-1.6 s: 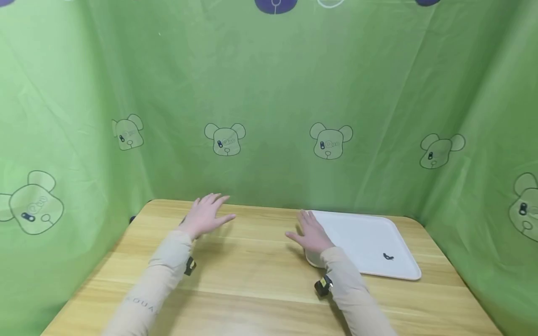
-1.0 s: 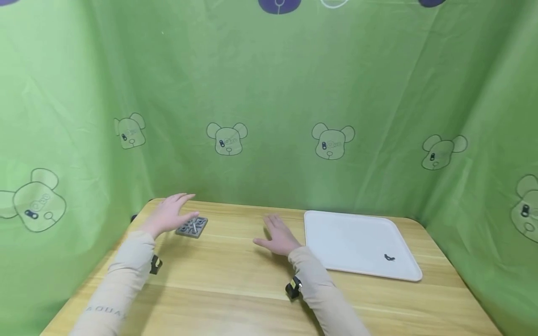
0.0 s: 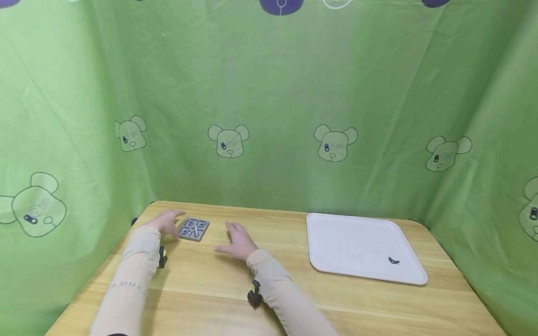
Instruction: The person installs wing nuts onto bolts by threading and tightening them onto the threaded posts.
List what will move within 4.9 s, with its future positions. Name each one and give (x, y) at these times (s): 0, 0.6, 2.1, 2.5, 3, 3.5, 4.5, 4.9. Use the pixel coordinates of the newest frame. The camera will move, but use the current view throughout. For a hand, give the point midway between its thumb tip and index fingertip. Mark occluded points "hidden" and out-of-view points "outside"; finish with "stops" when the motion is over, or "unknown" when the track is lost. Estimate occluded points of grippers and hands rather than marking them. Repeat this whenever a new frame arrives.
gray square bolt base plate: (194, 230) (194, 230) (214, 246) (227, 250) (245, 257) (261, 265) (267, 267) (268, 266)
left hand: (196, 224) (198, 228) (219, 244) (231, 249) (248, 255) (264, 262) (271, 263) (274, 263)
right hand: (235, 234) (228, 235) (238, 244) (251, 249) (268, 255) (285, 264) (314, 247) (375, 227)

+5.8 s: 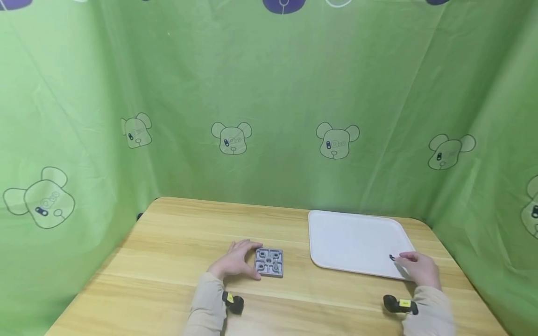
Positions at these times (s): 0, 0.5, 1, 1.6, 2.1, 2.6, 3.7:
small black wing nut: (393, 259) (394, 259) (393, 257) (373, 235) (349, 227) (318, 226) (275, 254)
right hand: (410, 255) (409, 258) (407, 256) (388, 235) (366, 225) (335, 223) (292, 250)

